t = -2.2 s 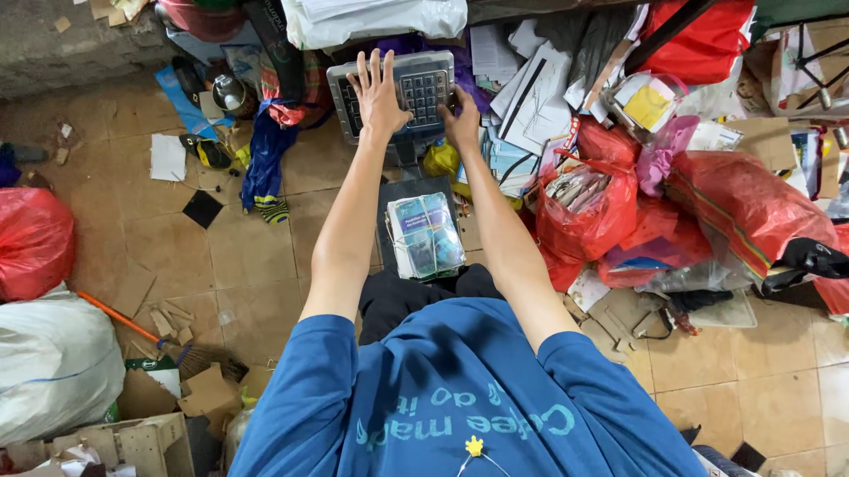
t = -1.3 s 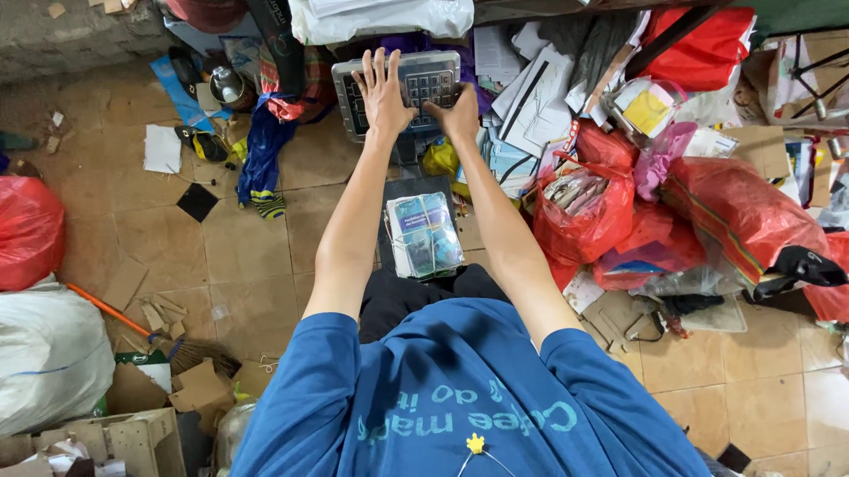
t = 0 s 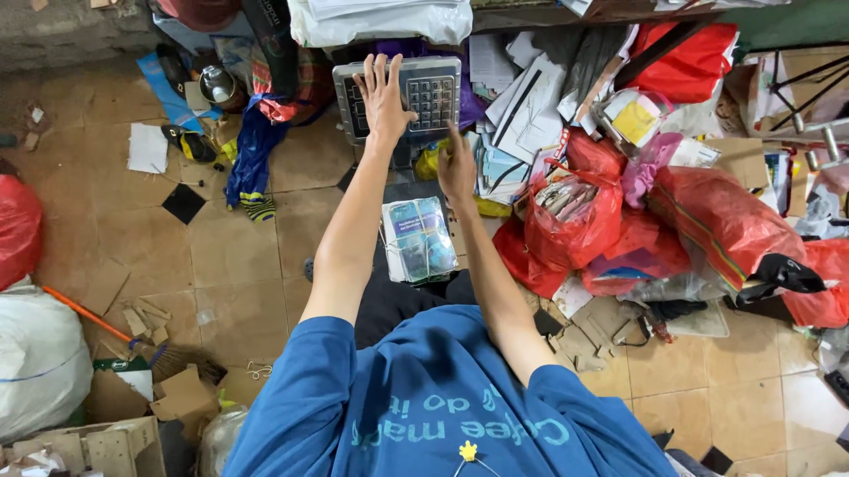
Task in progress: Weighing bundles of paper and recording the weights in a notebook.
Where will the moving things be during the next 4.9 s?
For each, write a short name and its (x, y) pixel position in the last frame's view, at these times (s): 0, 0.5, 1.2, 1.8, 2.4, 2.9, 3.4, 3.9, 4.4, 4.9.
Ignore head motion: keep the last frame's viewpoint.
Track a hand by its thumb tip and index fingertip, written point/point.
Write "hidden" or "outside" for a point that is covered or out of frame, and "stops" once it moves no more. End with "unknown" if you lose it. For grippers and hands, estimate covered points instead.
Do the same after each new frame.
left hand: (415, 116)/(398, 56) (417, 113)/(400, 54) (412, 127)/(393, 54) (412, 127)/(394, 54) (414, 128)/(396, 56) (418, 125)/(396, 58) (417, 123)/(396, 56) (413, 123)/(393, 55) (415, 119)/(394, 57) (399, 128)/(400, 87)
right hand: (442, 149)/(453, 118) (444, 144)/(448, 102) (427, 167)/(432, 117) (419, 175)/(427, 125) (416, 178)/(429, 130) (413, 173)/(428, 122) (413, 172)/(427, 121) (412, 173)/(427, 121) (414, 186)/(434, 143) (409, 192)/(433, 155)

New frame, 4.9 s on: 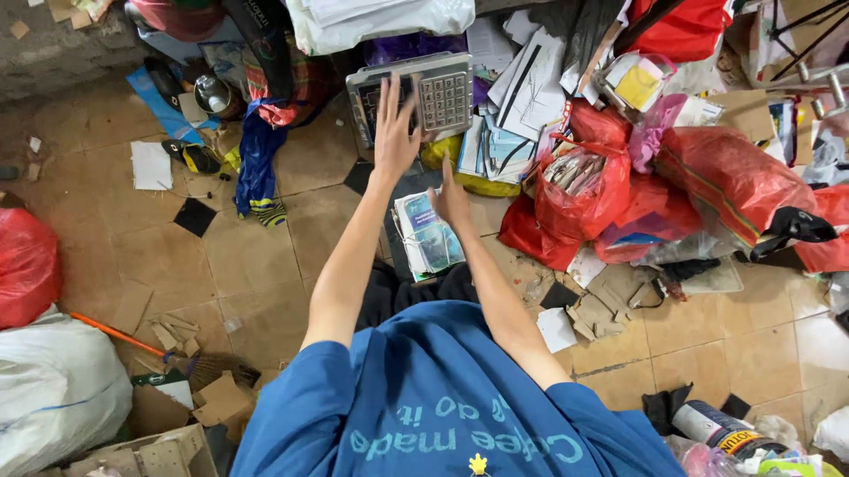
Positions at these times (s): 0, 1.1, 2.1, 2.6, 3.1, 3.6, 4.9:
left hand: (417, 128)/(417, 89) (380, 133)/(359, 117) (381, 131)/(368, 122) stops
right hand: (429, 189)/(450, 150) (442, 163)/(445, 109) (430, 159)/(437, 113) (432, 150)/(439, 109) (434, 158)/(437, 113) (433, 166)/(430, 120) (437, 172)/(439, 126)

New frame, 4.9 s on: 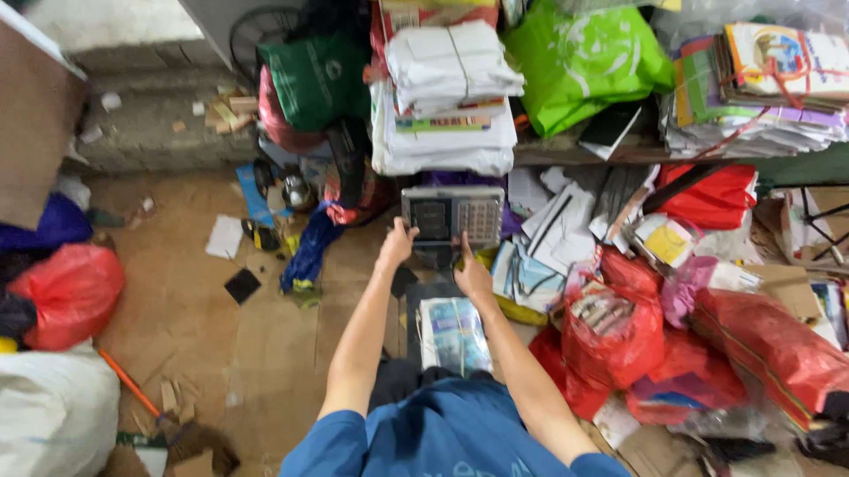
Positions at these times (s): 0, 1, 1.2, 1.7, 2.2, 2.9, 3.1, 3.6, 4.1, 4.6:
black pocket notebook: (609, 129) (609, 129) (609, 129) (609, 129) (610, 122) (548, 243) (504, 259) (435, 266) (431, 275) (442, 269)
left hand: (417, 228)/(406, 222) (412, 356)/(398, 346) (413, 364)/(400, 353) (469, 309)/(452, 302) (526, 278)/(520, 270) (505, 257)/(502, 252) (482, 262)/(482, 256) (442, 267)/(433, 255) (404, 271)/(427, 267) (419, 279)/(440, 267)
right hand: (458, 268)/(466, 231) (479, 366)/(491, 339) (495, 340)/(510, 314) (579, 172)/(588, 176) (601, 141)/(599, 145) (556, 269)/(554, 269) (519, 290)/(518, 290) (459, 287)/(463, 269) (435, 290)/(424, 283) (439, 294)/(436, 275)

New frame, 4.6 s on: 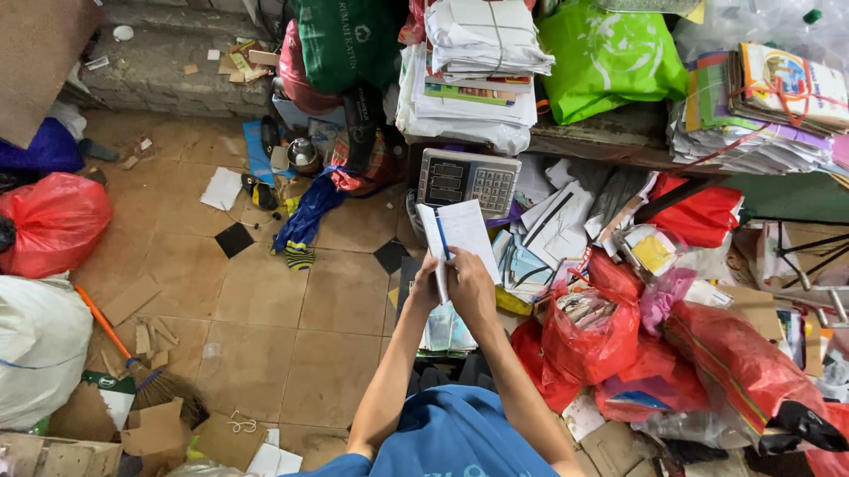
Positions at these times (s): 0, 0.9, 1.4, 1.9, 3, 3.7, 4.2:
black pocket notebook: (455, 245) (417, 239) (434, 232) (451, 231) (459, 246) (433, 252) (421, 256)
blue pen: (443, 238) (478, 211) hidden hidden (504, 223) (460, 236) (450, 234)
left hand: (426, 256)/(448, 247) (388, 267)/(409, 242) (407, 242)/(401, 234) (424, 237)/(420, 222) (442, 253)/(443, 234) (402, 253)/(438, 241) (420, 258)/(436, 240)
right hand: (450, 268)/(450, 249) (462, 238)/(480, 228) (458, 244)/(461, 237) (465, 244)/(462, 240) (480, 242)/(485, 240) (449, 249)/(466, 253) (444, 253)/(457, 243)

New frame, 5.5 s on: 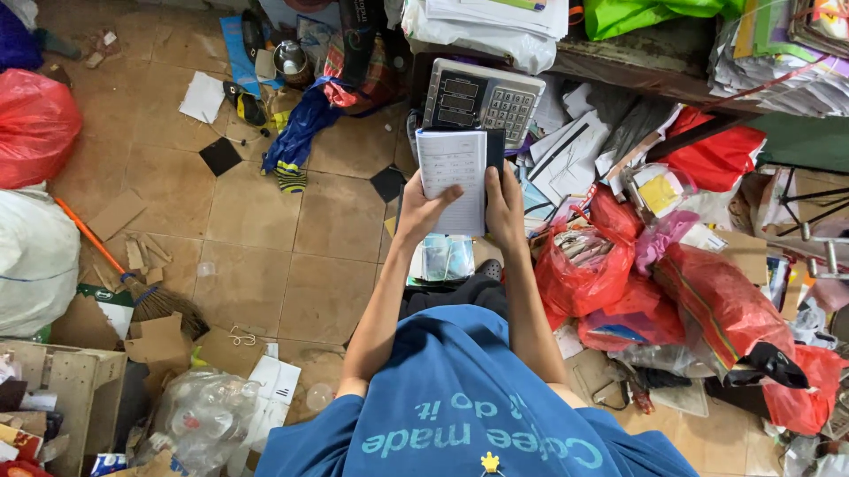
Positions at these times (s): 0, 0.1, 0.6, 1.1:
black pocket notebook: (458, 180) (458, 179) (458, 176) (473, 171)

